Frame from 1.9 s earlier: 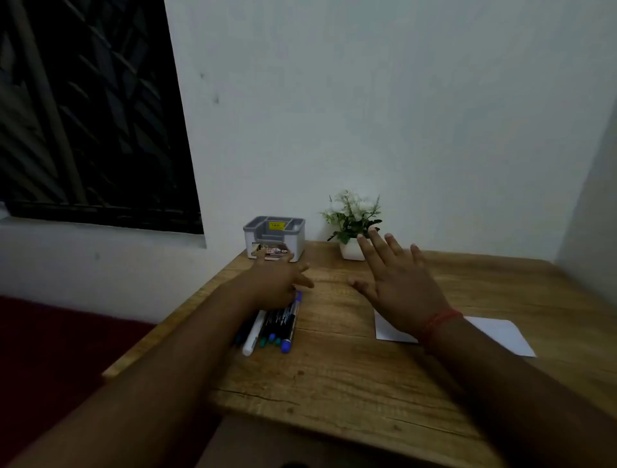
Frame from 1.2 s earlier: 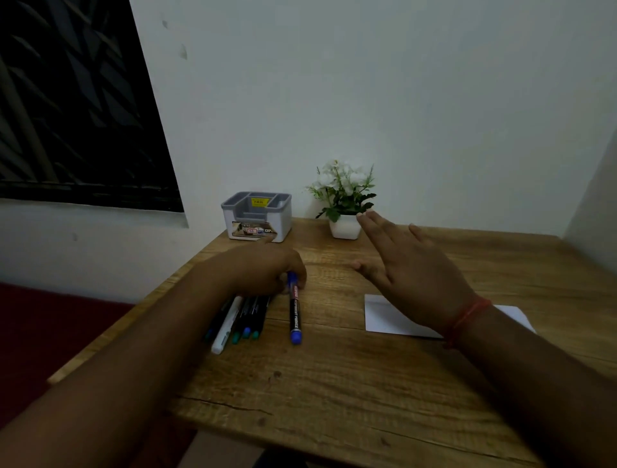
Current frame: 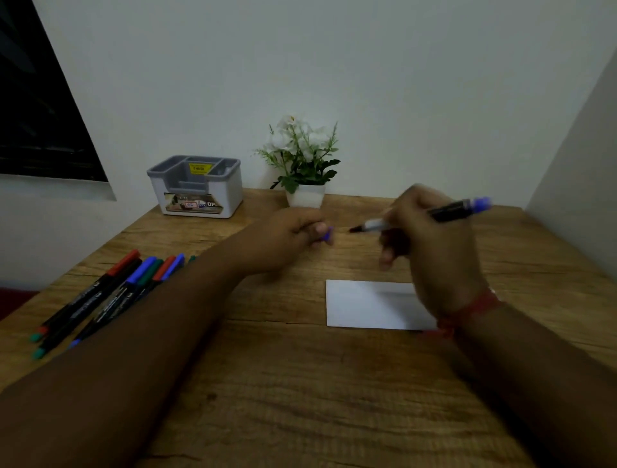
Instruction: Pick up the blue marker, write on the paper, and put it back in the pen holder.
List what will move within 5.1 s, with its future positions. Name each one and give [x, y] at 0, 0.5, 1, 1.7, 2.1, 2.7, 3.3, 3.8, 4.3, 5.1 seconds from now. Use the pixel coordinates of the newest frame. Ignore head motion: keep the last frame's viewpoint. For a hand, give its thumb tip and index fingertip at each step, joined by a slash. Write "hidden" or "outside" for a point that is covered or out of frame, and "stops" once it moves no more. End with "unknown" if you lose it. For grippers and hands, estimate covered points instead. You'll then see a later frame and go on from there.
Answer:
blue marker with black and silver barrel: [416, 216] [421, 220] [406, 228] [398, 292] [403, 285] [406, 286] [406, 282] [410, 283] [410, 281] [430, 266]
blue marker cap: [327, 236] [322, 253] [322, 264] stops
left hand: [323, 223]/[327, 243] [336, 259]/[332, 249] [345, 288]/[340, 235] [345, 302]/[342, 234] stops
right hand: [391, 201]/[392, 221] [392, 214]/[391, 218] [384, 226]/[381, 227] [356, 306]/[349, 300] [360, 301]/[359, 301] [361, 303]/[361, 305] [362, 299]/[365, 300] [366, 298]/[369, 301] [369, 296]/[371, 299] [386, 280]/[387, 282]

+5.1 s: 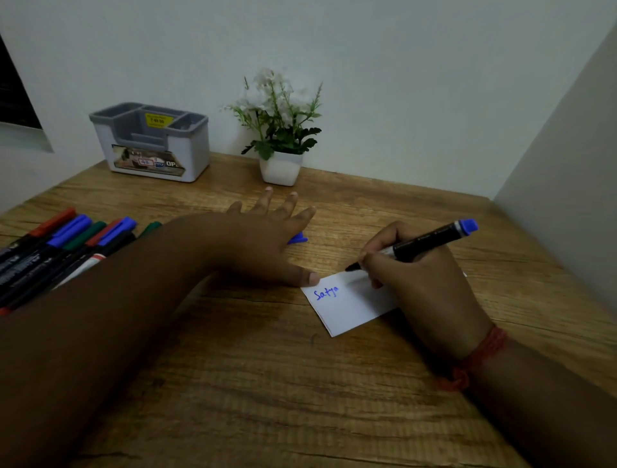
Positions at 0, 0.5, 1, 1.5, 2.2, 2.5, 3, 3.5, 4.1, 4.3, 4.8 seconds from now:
blue marker with black and silver barrel: [411, 247] [420, 205] [393, 227] [398, 222] [402, 216] [406, 204] [335, 143] [219, 88] [192, 111] [191, 119] [191, 119]
blue marker cap: [298, 238] [298, 238] [297, 233] [325, 215] [347, 215] [359, 212] [312, 187] [251, 139] [200, 99] [187, 88] [187, 88]
left hand: [317, 283]/[315, 208] [307, 249]/[307, 200] [299, 243]/[298, 227] [321, 223]/[331, 208] [335, 211]/[352, 197] [343, 209]/[360, 209] [301, 151]/[281, 83] [160, 158]/[126, 95] [161, 168]/[133, 101] [162, 175]/[137, 108] [171, 216]/[205, 202]
right hand: [364, 260]/[365, 262] [373, 206]/[380, 200] [372, 226]/[367, 217] [379, 221]/[370, 218] [387, 215]/[373, 212] [388, 201]/[375, 203] [319, 150]/[322, 155] [207, 82]/[232, 91] [192, 81]/[191, 79] [197, 73]/[186, 44] [232, 127]/[222, 100]

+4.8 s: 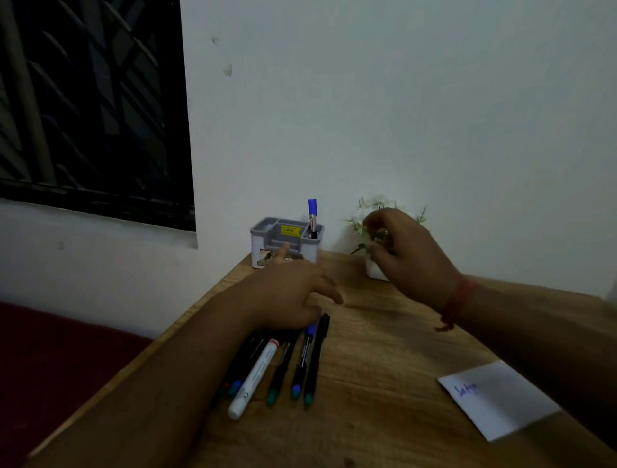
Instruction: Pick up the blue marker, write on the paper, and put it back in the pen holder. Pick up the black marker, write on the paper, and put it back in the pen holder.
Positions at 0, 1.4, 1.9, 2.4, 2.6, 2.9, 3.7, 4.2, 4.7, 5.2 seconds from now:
black marker with green end: [316, 359] [532, 320] [544, 324] outside [579, 314] [572, 313] [561, 355] [557, 362] [554, 361] [551, 356]
black marker cap: [323, 326] [471, 312] [480, 316] [454, 312] [460, 337] [460, 346] stops
left hand: [321, 308]/[343, 297] [477, 319]/[491, 328] [480, 324]/[498, 326] [451, 321]/[459, 322] [461, 348]/[468, 339] [462, 348]/[463, 332] [470, 366]/[455, 303] stops
right hand: [370, 242]/[363, 224] [510, 313]/[510, 318] [513, 316]/[520, 326] [571, 293]/[581, 307] [542, 305]/[541, 311] [538, 304]/[533, 308] [512, 365]/[511, 367] [506, 372]/[508, 375] stops

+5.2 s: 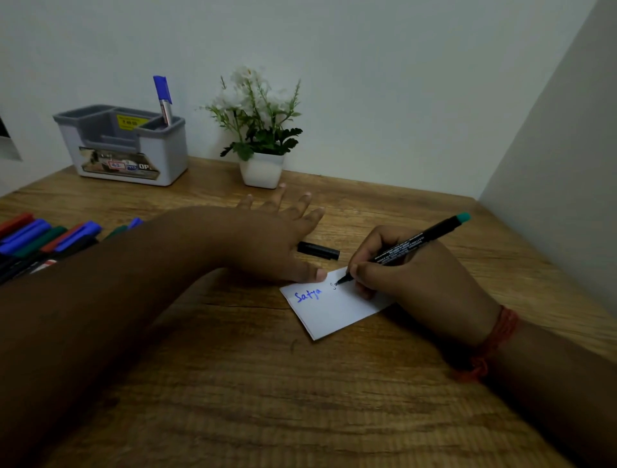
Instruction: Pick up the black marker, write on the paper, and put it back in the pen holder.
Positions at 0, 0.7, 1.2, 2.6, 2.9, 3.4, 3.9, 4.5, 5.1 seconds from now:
black marker with green end: [402, 250] [403, 247] [408, 245] [434, 226] [437, 227] [424, 232] [411, 231] [407, 175] [193, 86]
black marker cap: [318, 251] [318, 251] [318, 251] [327, 242] [338, 228] [346, 230] [353, 234] [376, 220] [273, 156]
left hand: [324, 274]/[323, 206] [325, 276]/[323, 207] [322, 275]/[321, 207] [323, 240]/[331, 235] [331, 229]/[340, 222] [336, 231]/[344, 224] [347, 236]/[355, 228] [335, 173]/[330, 128] [136, 164]/[109, 100]
right hand: [356, 270]/[355, 272] [359, 267]/[357, 268] [361, 266]/[360, 267] [388, 221]/[384, 213] [396, 221]/[389, 219] [387, 229]/[385, 225] [375, 230]/[382, 228] [395, 177]/[382, 193] [185, 71]/[200, 76]

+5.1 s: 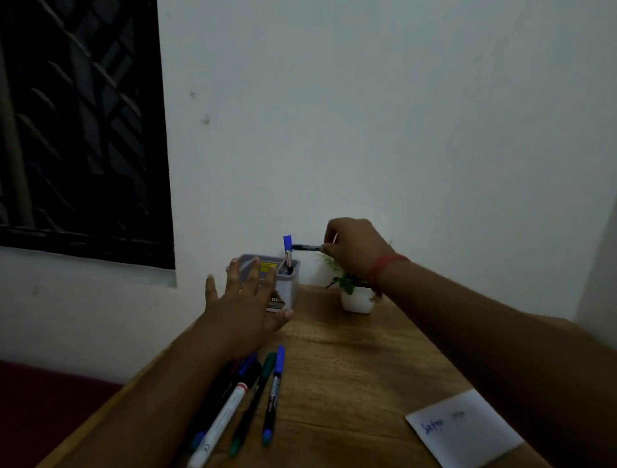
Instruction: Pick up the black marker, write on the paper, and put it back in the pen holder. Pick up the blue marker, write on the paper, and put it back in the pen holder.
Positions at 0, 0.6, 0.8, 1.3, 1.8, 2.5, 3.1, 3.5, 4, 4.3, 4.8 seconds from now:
black marker with green end: [320, 248] [291, 263] stops
black marker cap: [376, 293] [313, 255] [296, 245] stops
blue marker with green end: [274, 395] [274, 395] [274, 395] [274, 400] [311, 403] [498, 373] [518, 372] [580, 358] [565, 356] [555, 368] [539, 388]
slim blue marker cap: [280, 360] [280, 360] [280, 360] [280, 364] [292, 369] [449, 353] [470, 365] [456, 359] [453, 373] stops
left hand: [291, 308]/[273, 263] [285, 309]/[267, 264] [284, 320]/[272, 273] [273, 357]/[295, 362] [290, 373]/[306, 372] [440, 347]/[455, 351] [464, 356]/[472, 368] [453, 356]/[459, 353] [452, 349]/[443, 328] [464, 368]/[443, 324] [475, 381]/[443, 328]
right hand: [321, 244]/[328, 245] [290, 253]/[293, 229] [290, 231]/[288, 209] [307, 281]/[309, 249] [408, 325]/[408, 285] [478, 393]/[466, 358] [488, 368]/[492, 374] [536, 345]/[538, 352] [525, 347]/[509, 346] [500, 381]/[498, 377] [490, 401]/[489, 401]

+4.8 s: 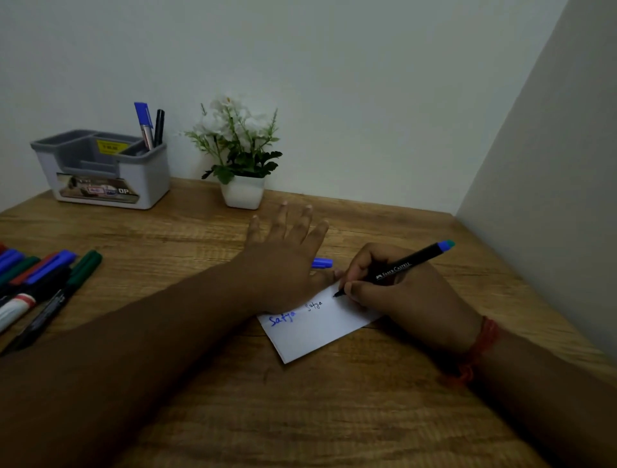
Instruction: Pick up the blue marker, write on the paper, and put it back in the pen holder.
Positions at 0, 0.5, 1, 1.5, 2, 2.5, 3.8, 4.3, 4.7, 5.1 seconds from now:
blue marker with green end: [395, 270] [391, 273] [394, 268] [394, 267] [396, 265] [400, 263] [431, 246] [423, 247] [418, 249] [411, 249]
slim blue marker cap: [322, 263] [322, 263] [322, 263] [322, 263] [322, 263] [322, 263] [319, 263] [340, 249] [343, 249] [350, 251]
left hand: [342, 270]/[326, 219] [338, 269]/[326, 217] [339, 269]/[327, 216] [339, 269]/[326, 215] [339, 269]/[327, 215] [339, 270]/[327, 216] [321, 262]/[321, 257] [334, 251]/[343, 242] [340, 253]/[347, 246] [345, 255]/[349, 246]
right hand: [350, 287]/[348, 287] [344, 290]/[346, 289] [348, 288]/[350, 287] [347, 284]/[351, 287] [352, 282]/[354, 284] [356, 282]/[356, 283] [386, 244]/[382, 233] [388, 245]/[377, 242] [383, 246]/[378, 243] [373, 252]/[385, 242]

